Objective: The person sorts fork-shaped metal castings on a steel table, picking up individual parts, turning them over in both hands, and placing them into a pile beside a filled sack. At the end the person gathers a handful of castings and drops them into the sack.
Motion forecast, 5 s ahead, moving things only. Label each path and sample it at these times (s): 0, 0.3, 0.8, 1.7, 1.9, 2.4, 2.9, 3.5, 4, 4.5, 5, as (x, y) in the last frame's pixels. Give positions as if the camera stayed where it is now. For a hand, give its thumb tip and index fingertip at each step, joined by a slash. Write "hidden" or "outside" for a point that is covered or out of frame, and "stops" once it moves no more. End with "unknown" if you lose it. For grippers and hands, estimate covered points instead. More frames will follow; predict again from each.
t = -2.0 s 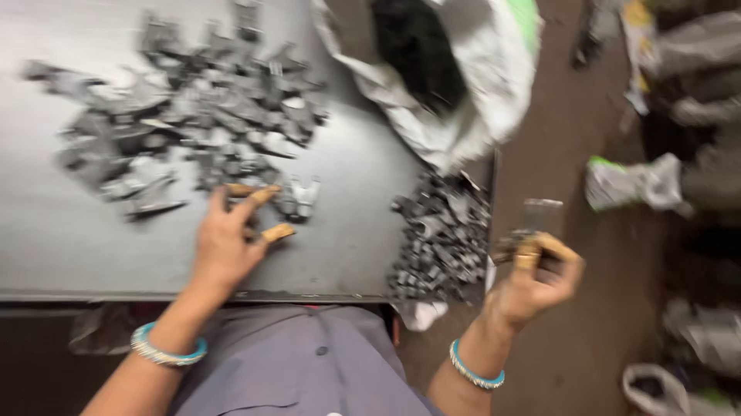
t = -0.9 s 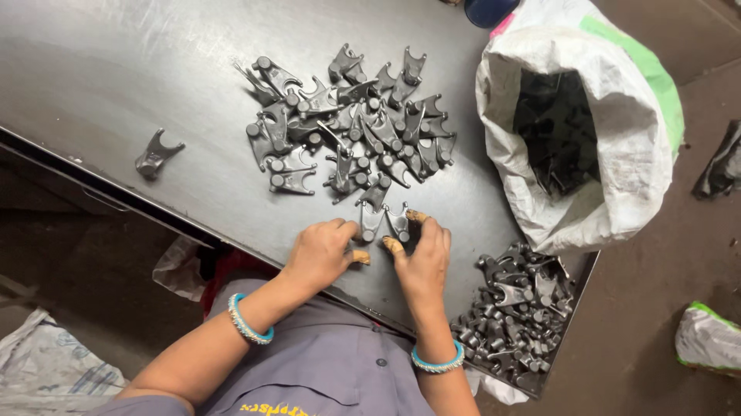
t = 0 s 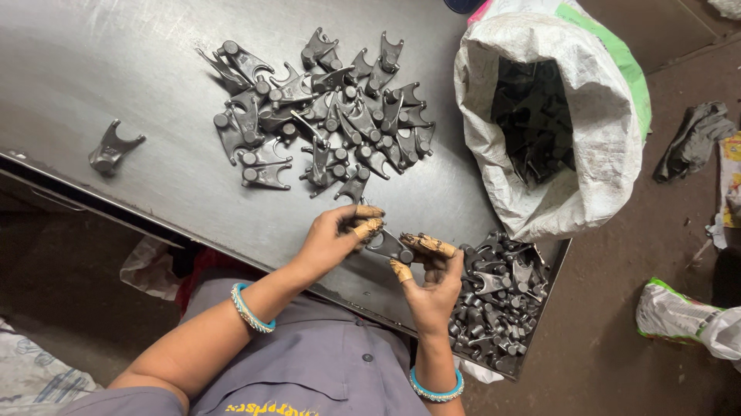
fork-shaped metal casting: (366, 215) (366, 215) (366, 215) (370, 226) (390, 240) (405, 250) hidden hidden hidden hidden hidden
fork-shaped metal casting: (353, 185) (353, 185) (353, 185) (353, 185) (365, 190) (376, 190) (372, 191) (386, 233) (399, 233) stops
fork-shaped metal casting: hidden hidden hidden (329, 181) (334, 190) (361, 220) (351, 218) (344, 224) (374, 217) (383, 222) (383, 222)
fork-shaped metal casting: hidden hidden hidden hidden hidden (344, 221) (330, 227) (412, 218) (442, 240) (405, 253) (398, 251)
left hand: (381, 221)/(388, 207) (373, 216)/(382, 216) (372, 215)/(381, 224) (327, 199)/(336, 161) (333, 209)/(341, 172) (363, 250)/(367, 210) (348, 239)/(343, 213) (358, 244)/(353, 212) (380, 233)/(369, 216) (387, 236)/(393, 236) (389, 236)/(389, 242)
right hand: (397, 264)/(428, 245) (407, 253)/(411, 239) (412, 245)/(399, 241) (371, 237)/(393, 220) (383, 252)/(410, 231) (416, 253)/(402, 241) (371, 202)/(386, 171) (407, 225)/(418, 202) (427, 245)/(449, 229) (422, 265)/(439, 239) (404, 264)/(408, 246)

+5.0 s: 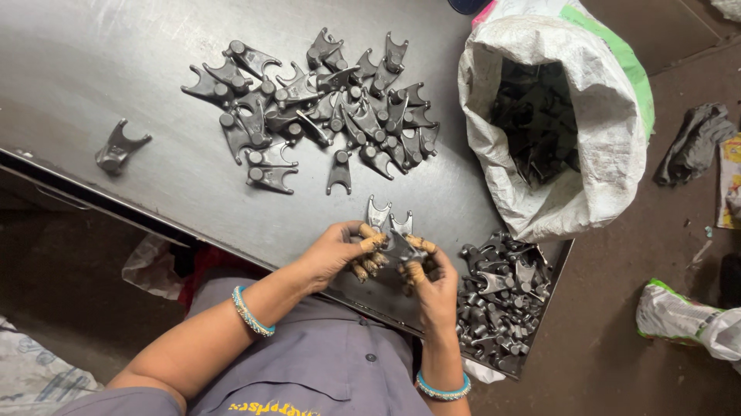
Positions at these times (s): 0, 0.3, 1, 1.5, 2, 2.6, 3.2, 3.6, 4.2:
fork-shaped metal casting: (402, 225) (402, 225) (402, 225) (402, 227) (417, 246) (394, 248) (383, 230) (390, 243) (386, 253)
fork-shaped metal casting: (402, 248) (516, 299) hidden hidden hidden hidden hidden hidden hidden
fork-shaped metal casting: (339, 171) (342, 167) (331, 173) (348, 195) (365, 215) (358, 210) stops
left hand: (393, 233)/(393, 239) (371, 201)/(368, 176) (348, 188)/(344, 146) (357, 199)/(354, 170) (376, 225)/(373, 202) (379, 233)/(384, 227) (370, 215)/(375, 210) (377, 236)/(382, 223) (372, 244)/(379, 227)
right hand: (407, 261)/(411, 243) (496, 289)/(509, 279) (556, 364)/(559, 372) (386, 234)/(417, 217) (413, 256)/(433, 238) (419, 248)/(408, 228) (424, 256)/(413, 236) (399, 255)/(408, 234) (398, 268)/(421, 236)

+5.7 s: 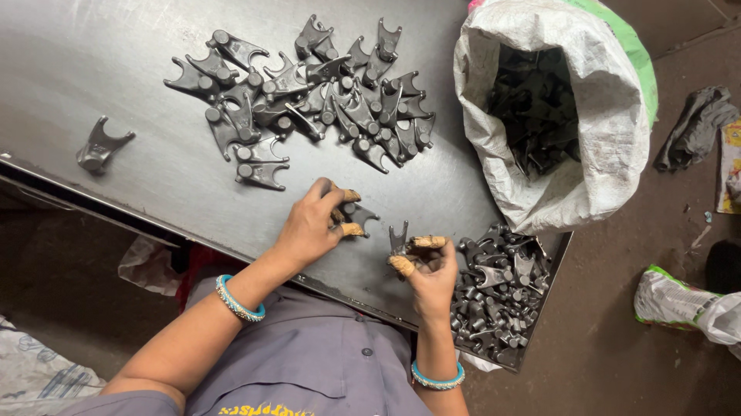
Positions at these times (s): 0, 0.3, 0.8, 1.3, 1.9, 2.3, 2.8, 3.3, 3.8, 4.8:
fork-shaped metal casting: (102, 146) (102, 146) (102, 146) (102, 146) (102, 146) (102, 146) (102, 146) (102, 146) (104, 143) (255, 188)
fork-shaped metal casting: (398, 240) (383, 253) (379, 213) (389, 206) (376, 239) (375, 230) (388, 240) (383, 242) hidden hidden
fork-shaped metal casting: (359, 215) (355, 228) (234, 252) hidden hidden hidden hidden hidden hidden hidden
fork-shaped metal casting: (370, 154) (370, 154) (370, 154) (370, 154) (370, 154) (370, 154) (370, 154) (370, 154) (374, 149) (398, 241)
fork-shaped metal casting: (262, 173) (262, 173) (262, 173) (262, 173) (262, 173) (262, 173) (262, 173) (262, 173) (262, 173) (283, 185)
fork-shaped metal casting: (261, 151) (261, 151) (261, 151) (261, 151) (261, 151) (261, 151) (261, 151) (261, 151) (261, 151) (286, 152)
left hand: (363, 226)/(359, 194) (368, 232)/(367, 213) (242, 242)/(229, 240) (120, 263)/(114, 271) (210, 174)/(179, 153) (358, 192)/(353, 167) (375, 230)/(383, 205) (359, 242)/(364, 222) (136, 178)/(66, 94) (265, 219)/(254, 166)
right hand: (398, 258)/(422, 242) (393, 252)/(403, 237) (366, 230)/(386, 195) (388, 209)/(393, 194) (400, 248)/(417, 228) (379, 246)/(395, 223) (403, 245)/(404, 234) (404, 244)/(393, 241) (374, 167)/(391, 139) (376, 246)/(400, 230)

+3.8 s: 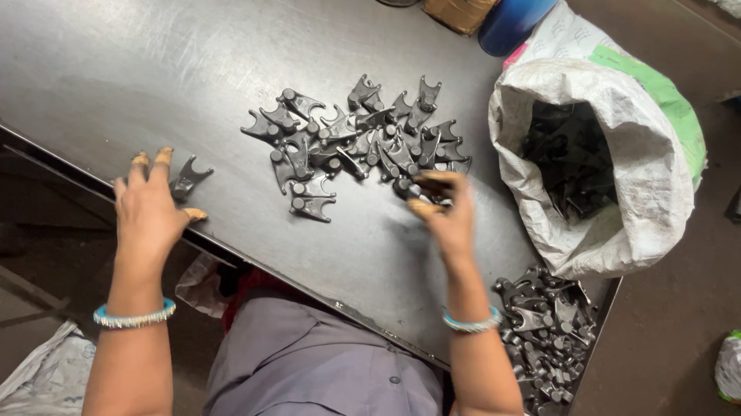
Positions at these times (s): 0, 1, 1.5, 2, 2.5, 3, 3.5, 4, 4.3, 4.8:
fork-shaped metal casting: (189, 179) (304, 221) (377, 246) (360, 248) (355, 248) (379, 256) (405, 251) (402, 251) (402, 251) (396, 253)
fork-shaped metal casting: (415, 191) (435, 279) (459, 303) (615, 398) hidden hidden hidden hidden hidden hidden
fork-shaped metal casting: (313, 207) (329, 220) (396, 252) (384, 251) (384, 251) (395, 251) (422, 275) (424, 278) (418, 287) hidden
fork-shaped metal casting: (311, 187) (335, 190) (388, 215) (383, 217) stops
left hand: (208, 208)/(166, 140) (311, 250)/(305, 201) (389, 263)/(383, 223) (368, 231)/(361, 221) (360, 223)/(357, 224) (382, 233)/(387, 234) (393, 239)/(397, 251) (372, 237)/(372, 216) (375, 233)/(382, 204) (374, 230)/(385, 202)
right hand: (413, 207)/(431, 181) (412, 282)/(437, 268) (466, 313)/(472, 289) (605, 386)/(632, 384) outside (383, 276)/(415, 254) (446, 279)/(433, 277) (449, 283)/(435, 279) (443, 285)/(432, 285) (393, 264)/(398, 245)

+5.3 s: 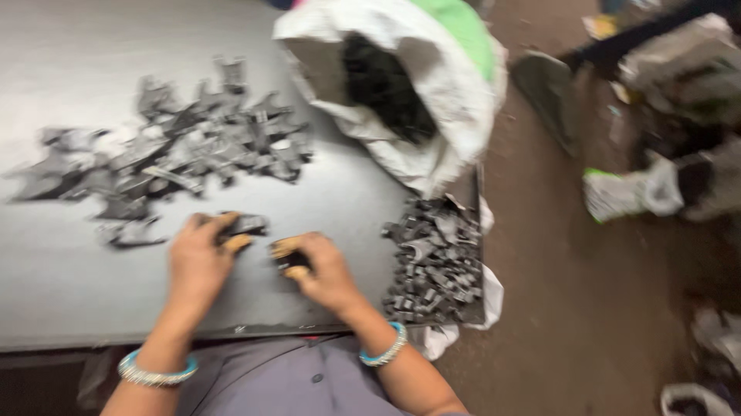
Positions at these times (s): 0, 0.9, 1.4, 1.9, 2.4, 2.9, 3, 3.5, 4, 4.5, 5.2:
fork-shaped metal casting: (289, 257) (304, 251) (296, 255) hidden hidden hidden hidden hidden hidden hidden hidden
fork-shaped metal casting: (248, 224) (282, 232) (282, 232) (282, 232) (303, 248) (305, 262) (305, 256) (305, 238) hidden hidden hidden
fork-shaped metal casting: hidden hidden hidden hidden hidden hidden hidden hidden (258, 162) (286, 230) (320, 250)
fork-shaped metal casting: hidden hidden hidden hidden hidden hidden hidden hidden hidden (176, 224) (284, 210)
fork-shaped metal casting: (130, 233) (130, 233) (130, 233) (130, 233) (130, 233) (130, 233) (130, 233) (130, 233) (142, 231) (165, 254) (284, 238)
left hand: (254, 231)/(240, 204) (277, 250)/(282, 251) (263, 242)/(278, 248) (200, 227)/(188, 212) (269, 242)/(267, 206) (278, 247)/(283, 241) (273, 244)/(279, 239) (260, 245)/(253, 228) (97, 229)/(39, 137) (180, 279)/(120, 202) (290, 257)/(256, 208)
right hand: (288, 272)/(284, 249) (329, 255)/(319, 242) (318, 259)/(317, 255) (320, 210)/(334, 166) (315, 254)/(321, 230) (336, 242)/(315, 236) (337, 242)/(317, 239) (332, 220)/(324, 222) (254, 180)/(249, 148) (303, 245)/(294, 233) (330, 262)/(346, 234)

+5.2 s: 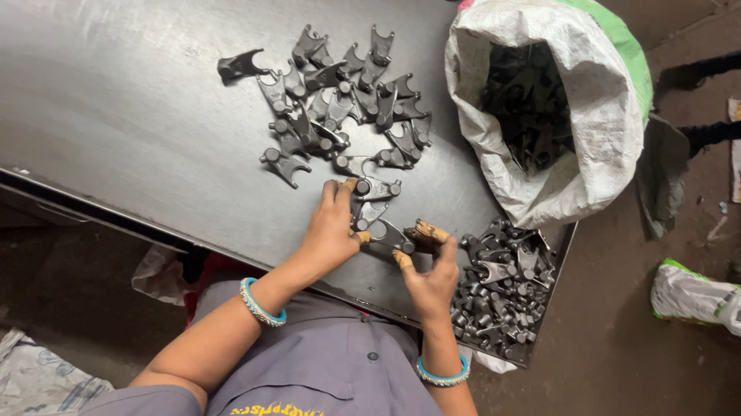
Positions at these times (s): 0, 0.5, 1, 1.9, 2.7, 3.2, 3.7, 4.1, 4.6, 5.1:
fork-shaped metal casting: (380, 188) (381, 190) (381, 190) (381, 190) (377, 186) (405, 219) (412, 237) (405, 240) hidden hidden
fork-shaped metal casting: (353, 202) (354, 201) (354, 201) (338, 196) (352, 198) (361, 195) (373, 206) (371, 205) (368, 203) (369, 226)
left hand: (367, 233)/(355, 177) (372, 217)/(380, 215) (372, 219)/(374, 225) (346, 224)/(344, 185) (349, 232)/(344, 177) (359, 235)/(355, 183) (373, 244)/(369, 191) (360, 233)/(366, 198) (343, 208)/(338, 182) (361, 209)/(368, 191)
right hand: (399, 251)/(424, 232) (398, 263)/(419, 240) (421, 247)/(404, 244) (573, 391)/(581, 409) (386, 208)/(398, 184) (390, 231)/(430, 212) (434, 245)/(420, 233) (427, 245)/(413, 237) (400, 202)/(410, 173) (392, 239)/(404, 217)

